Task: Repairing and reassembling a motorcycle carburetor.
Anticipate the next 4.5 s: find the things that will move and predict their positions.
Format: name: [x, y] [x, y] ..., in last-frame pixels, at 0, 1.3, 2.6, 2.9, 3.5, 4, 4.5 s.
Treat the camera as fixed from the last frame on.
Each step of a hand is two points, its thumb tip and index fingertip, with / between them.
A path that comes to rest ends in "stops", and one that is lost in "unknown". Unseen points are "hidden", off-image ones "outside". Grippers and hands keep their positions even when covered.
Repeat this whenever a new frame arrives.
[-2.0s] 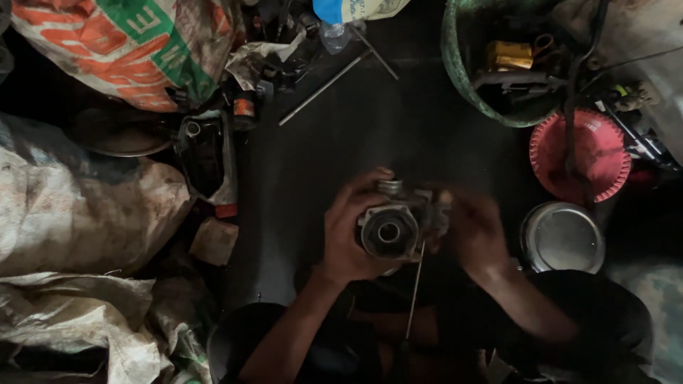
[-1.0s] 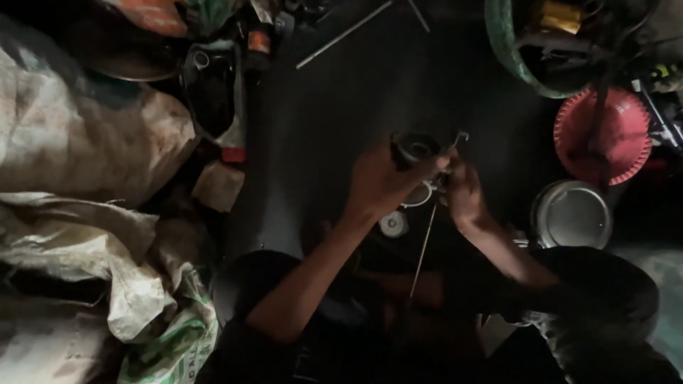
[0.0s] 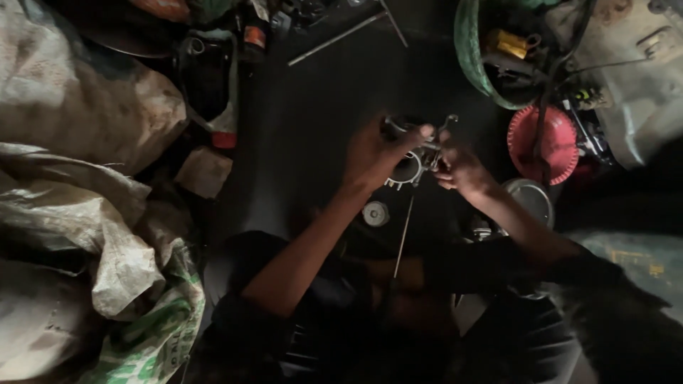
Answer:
metal carburetor body with black diaphragm: [412, 149] [417, 130] [430, 150] stops
left hand: [429, 132]/[406, 135] [434, 153]/[408, 111] [455, 187]/[413, 124] stops
right hand: [447, 163]/[444, 145] [466, 210]/[446, 195] [449, 222]/[427, 198] [451, 218]/[431, 207] [451, 220]/[426, 205] [447, 222]/[433, 218] [451, 228]/[418, 190]

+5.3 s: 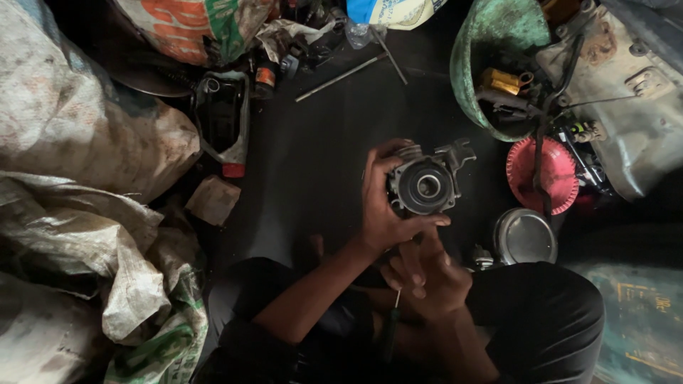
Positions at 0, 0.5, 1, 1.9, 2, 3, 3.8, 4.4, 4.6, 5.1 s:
metal carburetor body with black diaphragm: [426, 182] [422, 175] [421, 177] [401, 163] [402, 163] [407, 168] stops
left hand: [451, 222]/[408, 157] [449, 203]/[405, 152] [450, 209]/[412, 153] [431, 185]/[383, 143] [433, 187]/[386, 143] [435, 192]/[391, 146] [436, 198]/[391, 149] stops
right hand: [447, 258]/[426, 234] [419, 231]/[451, 173] [412, 229]/[432, 177] [431, 248]/[418, 208] [437, 248]/[419, 206] [439, 230]/[421, 213] [456, 222]/[436, 210] [477, 213]/[433, 200] [478, 226]/[464, 204] [476, 219]/[461, 215]

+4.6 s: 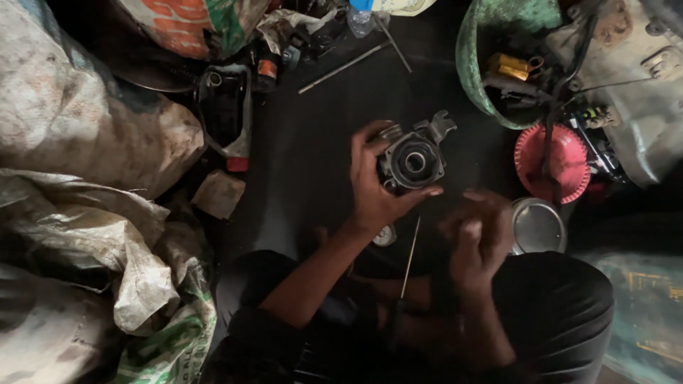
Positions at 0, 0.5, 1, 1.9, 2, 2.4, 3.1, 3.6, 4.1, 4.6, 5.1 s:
right hand: [482, 213]/[468, 191] [481, 207]/[466, 203] [482, 201]/[442, 200] [452, 219]/[459, 183] [480, 221]/[471, 202] [450, 198]/[417, 188] [480, 196]/[445, 194] [470, 196]/[428, 190] [473, 195]/[433, 189] [485, 200]/[431, 182] [500, 212]/[437, 191]

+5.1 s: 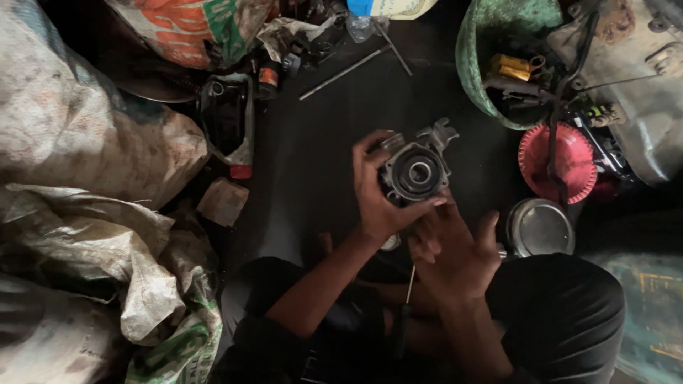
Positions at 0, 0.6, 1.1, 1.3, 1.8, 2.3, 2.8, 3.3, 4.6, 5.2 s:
left hand: [446, 196]/[395, 146] [449, 197]/[400, 144] [448, 195]/[401, 141] [445, 194]/[400, 141] [450, 194]/[404, 139] [440, 187]/[394, 135] [416, 186]/[403, 138] [419, 190]/[415, 142] [415, 166]/[416, 139] [419, 164]/[415, 138]
right hand: [503, 215]/[439, 194] [496, 211]/[452, 206] [480, 204]/[449, 222] [478, 203]/[451, 225] [475, 199]/[453, 220] [475, 205]/[443, 212] [494, 207]/[489, 198] [482, 197]/[495, 183] [431, 177]/[434, 137] [444, 183]/[447, 161]

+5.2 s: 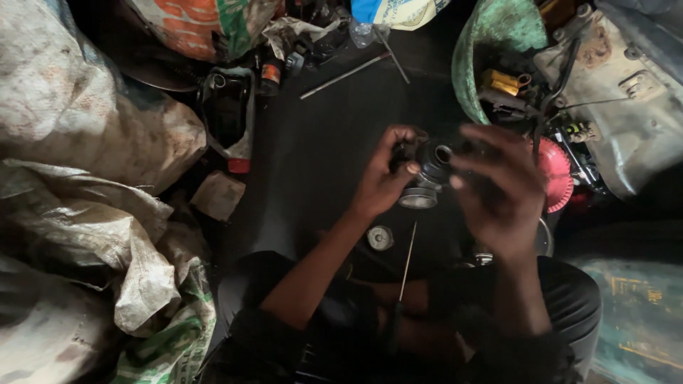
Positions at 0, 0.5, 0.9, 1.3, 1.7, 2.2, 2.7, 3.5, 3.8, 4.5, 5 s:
metal carburetor body with black diaphragm: [425, 170] [423, 164] [425, 163] [422, 166] [423, 166] [423, 165] [426, 166] [425, 164] [418, 162] [414, 158] [421, 159]
left hand: [420, 165]/[416, 140] [420, 162]/[408, 139] [422, 164]/[406, 139] [430, 170]/[409, 140] [425, 174]/[410, 141] [424, 174]/[408, 138] [429, 175]/[408, 142] [429, 168]/[412, 144] [400, 152]/[396, 135] [405, 170]/[387, 137] [412, 174]/[396, 135]
right hand: [446, 183]/[452, 161] [433, 194]/[433, 175] [438, 187]/[446, 164] [445, 169]/[445, 155] [452, 172]/[444, 159] [453, 193]/[432, 169] [443, 198]/[430, 176] [446, 187]/[440, 171] [429, 226]/[426, 216] [437, 225]/[411, 184] [436, 221]/[413, 192]

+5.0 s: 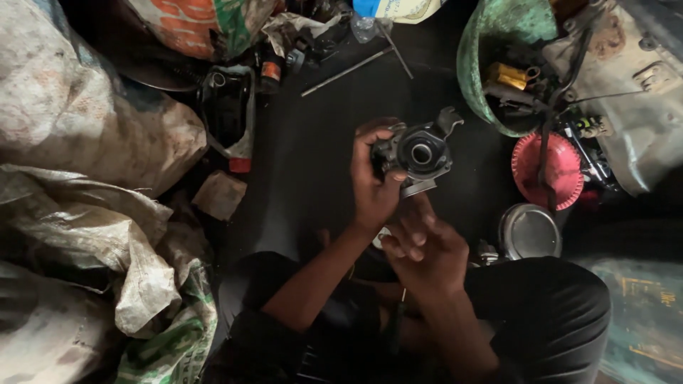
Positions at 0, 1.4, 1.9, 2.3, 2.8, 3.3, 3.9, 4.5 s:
metal carburetor body with black diaphragm: [418, 156] [428, 173] [432, 196] [420, 229] [425, 255] [415, 241] [420, 274] [419, 295]
left hand: [408, 171]/[392, 131] [439, 175]/[420, 145] [446, 174]/[426, 170] [419, 188]/[411, 181] [418, 222]/[426, 239] [409, 245]/[383, 223] [411, 256]/[408, 238] [399, 257]/[407, 265]
right hand: [434, 218]/[411, 189] [447, 194]/[448, 181] [453, 195]/[452, 188] [486, 221]/[483, 205] [467, 250]/[479, 208] [458, 287]/[420, 261] [463, 283]/[463, 266] [444, 272]/[437, 259]

